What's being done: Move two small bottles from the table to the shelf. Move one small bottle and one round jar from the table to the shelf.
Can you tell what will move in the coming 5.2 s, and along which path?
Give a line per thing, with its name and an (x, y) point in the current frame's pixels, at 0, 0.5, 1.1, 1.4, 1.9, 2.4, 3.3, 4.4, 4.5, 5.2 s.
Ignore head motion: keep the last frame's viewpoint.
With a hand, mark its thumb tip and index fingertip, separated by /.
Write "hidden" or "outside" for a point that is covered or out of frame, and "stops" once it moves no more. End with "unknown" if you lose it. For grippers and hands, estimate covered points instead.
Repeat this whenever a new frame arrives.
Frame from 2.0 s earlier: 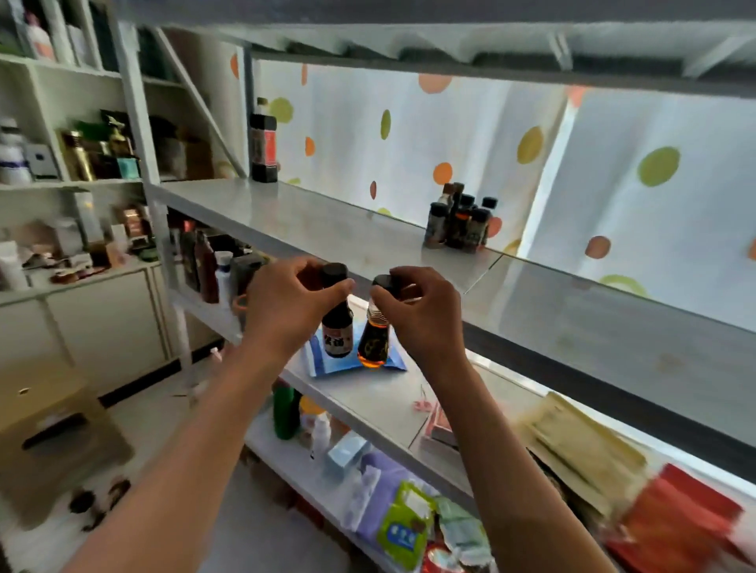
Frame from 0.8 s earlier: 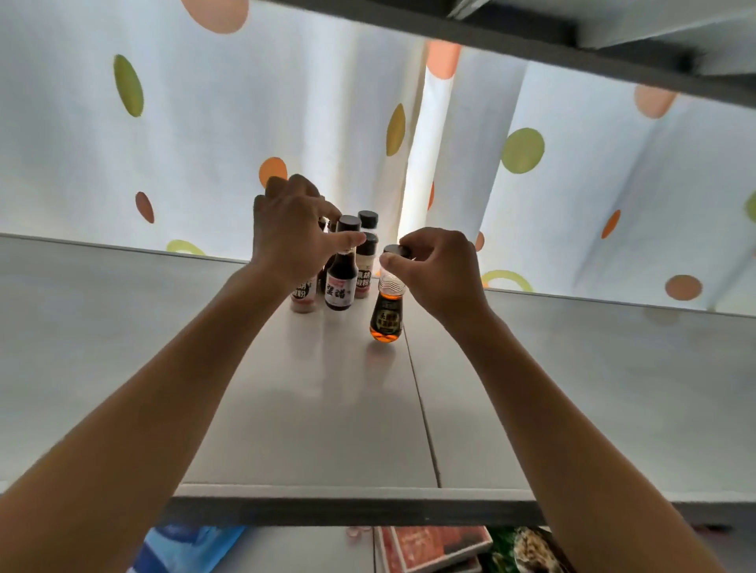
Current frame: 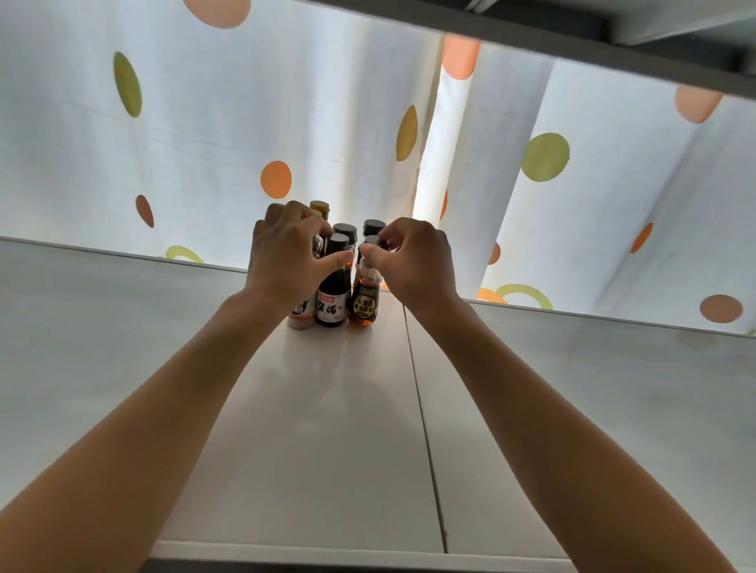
left hand: (352, 254)/(326, 236) (349, 270)/(340, 234) (394, 270)/(374, 228) (413, 355)/(378, 293) outside unknown
right hand: (363, 243)/(379, 237) (365, 254)/(387, 227) (382, 318)/(398, 259) (417, 390)/(430, 314) outside unknown

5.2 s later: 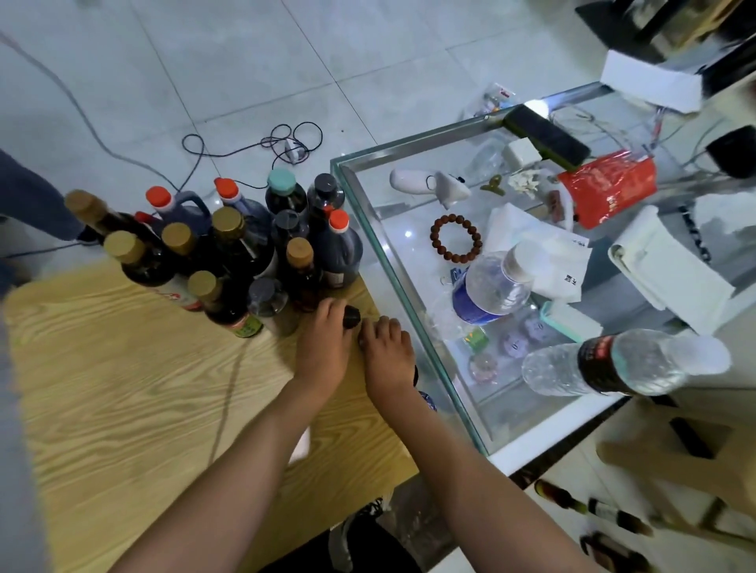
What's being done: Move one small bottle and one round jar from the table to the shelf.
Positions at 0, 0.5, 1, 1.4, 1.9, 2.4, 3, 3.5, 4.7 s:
small amber oil bottle with black cap: (350, 319) (330, 368) (402, 441) outside outside hidden hidden hidden hidden
round jar with blue lid: (371, 347) (366, 356) (468, 458) outside outside hidden hidden hidden hidden
left hand: (348, 328)/(347, 309) (336, 365)/(323, 345) (412, 454)/(395, 397) outside/(551, 547) outside unknown
right hand: (368, 360)/(371, 329) (359, 378)/(371, 334) (454, 498)/(490, 431) outside outside unknown

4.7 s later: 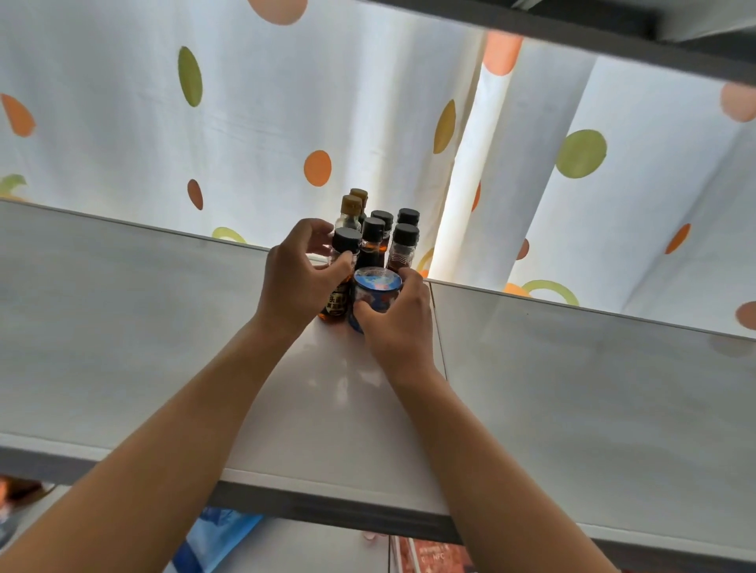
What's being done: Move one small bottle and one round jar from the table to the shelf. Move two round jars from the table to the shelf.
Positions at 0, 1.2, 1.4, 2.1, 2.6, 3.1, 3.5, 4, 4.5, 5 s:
left hand: (348, 252)/(333, 232) outside/(352, 558) outside unknown
right hand: (360, 300)/(398, 265) outside/(432, 528) outside unknown

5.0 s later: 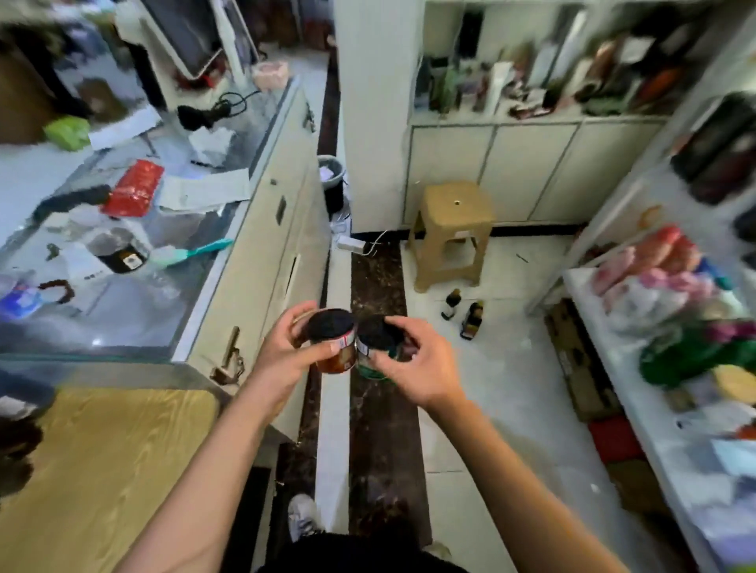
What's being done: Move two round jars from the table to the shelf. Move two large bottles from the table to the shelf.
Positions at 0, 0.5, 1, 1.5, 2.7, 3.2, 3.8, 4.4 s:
round red jar with black lid: (332, 340) outside outside outside outside outside hidden hidden
round green jar with black lid: (378, 347) outside outside outside outside outside hidden hidden
left hand: (343, 353)/(321, 307) outside outside outside outside outside (755, 395)/outside (109, 532)/(65, 484)
right hand: (369, 354)/(381, 322) outside unknown

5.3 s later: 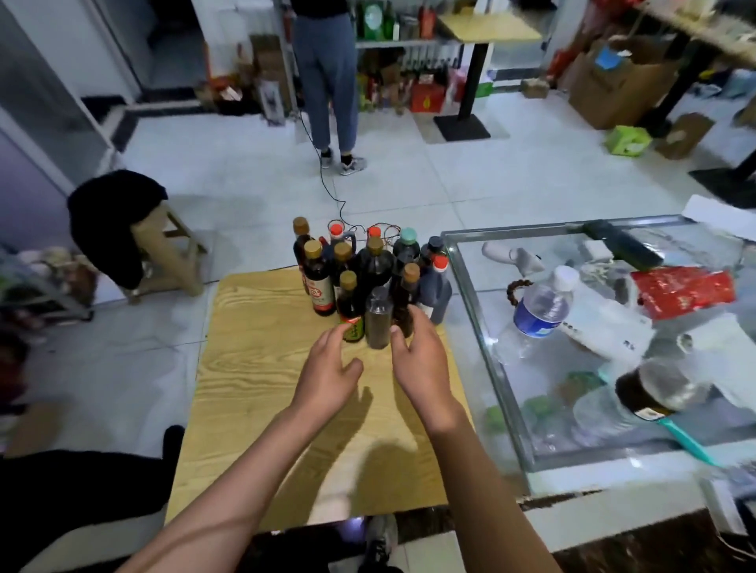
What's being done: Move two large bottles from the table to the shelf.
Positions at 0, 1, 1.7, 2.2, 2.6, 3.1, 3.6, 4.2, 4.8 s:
large vinegar bottle with green label: (351, 308) (348, 304) (355, 309) (365, 340) (475, 379) hidden hidden hidden hidden
tall dark cylindrical bottle with gray cap: (378, 318) (366, 329) (372, 333) (393, 367) (511, 430) outside hidden hidden hidden
left hand: (357, 358)/(350, 322) (355, 306)/(345, 284) (358, 318)/(354, 283) (367, 351)/(367, 308) (485, 408)/(483, 346) unknown
right hand: (396, 325)/(409, 303) (355, 301)/(377, 301) (361, 323)/(373, 312) (388, 348)/(397, 340) (531, 402)/(540, 387) unknown

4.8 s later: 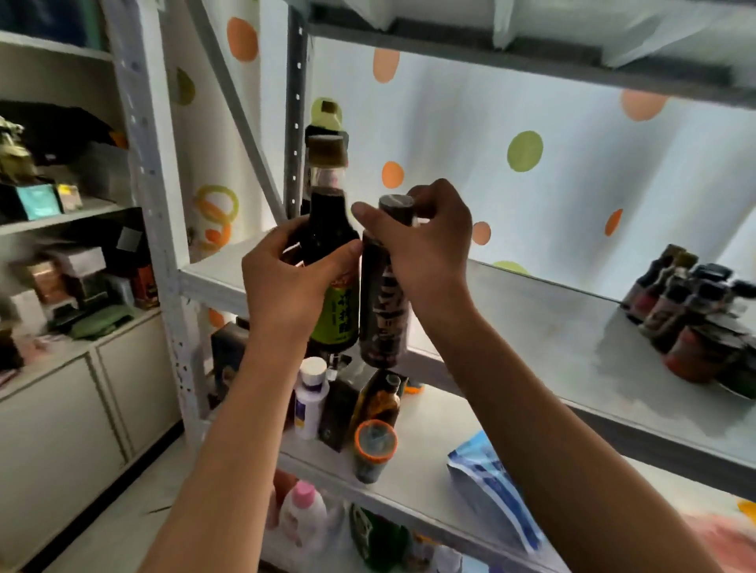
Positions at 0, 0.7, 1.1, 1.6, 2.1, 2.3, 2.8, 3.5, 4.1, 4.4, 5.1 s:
large vinegar bottle with green label: (330, 254) (367, 188) (362, 177) (356, 185) (357, 185) (358, 185) (362, 176) (362, 176) hidden hidden hidden
tall dark cylindrical bottle with gray cap: (386, 284) (410, 202) (417, 206) (399, 209) (381, 199) (382, 201) (386, 201) (386, 201) hidden hidden hidden
left hand: (360, 242)/(324, 217) (391, 172)/(369, 166) (382, 173)/(363, 163) (369, 180)/(351, 164) (365, 180)/(350, 164) (363, 180)/(348, 165) (367, 162)/(365, 155) (335, 302)/(334, 246) unknown
right hand: (359, 204)/(405, 212) (404, 136)/(432, 147) (408, 147)/(435, 155) (393, 153)/(418, 163) (373, 147)/(395, 156) (375, 145)/(397, 157) (397, 159)/(418, 159) (380, 293)/(377, 240) unknown

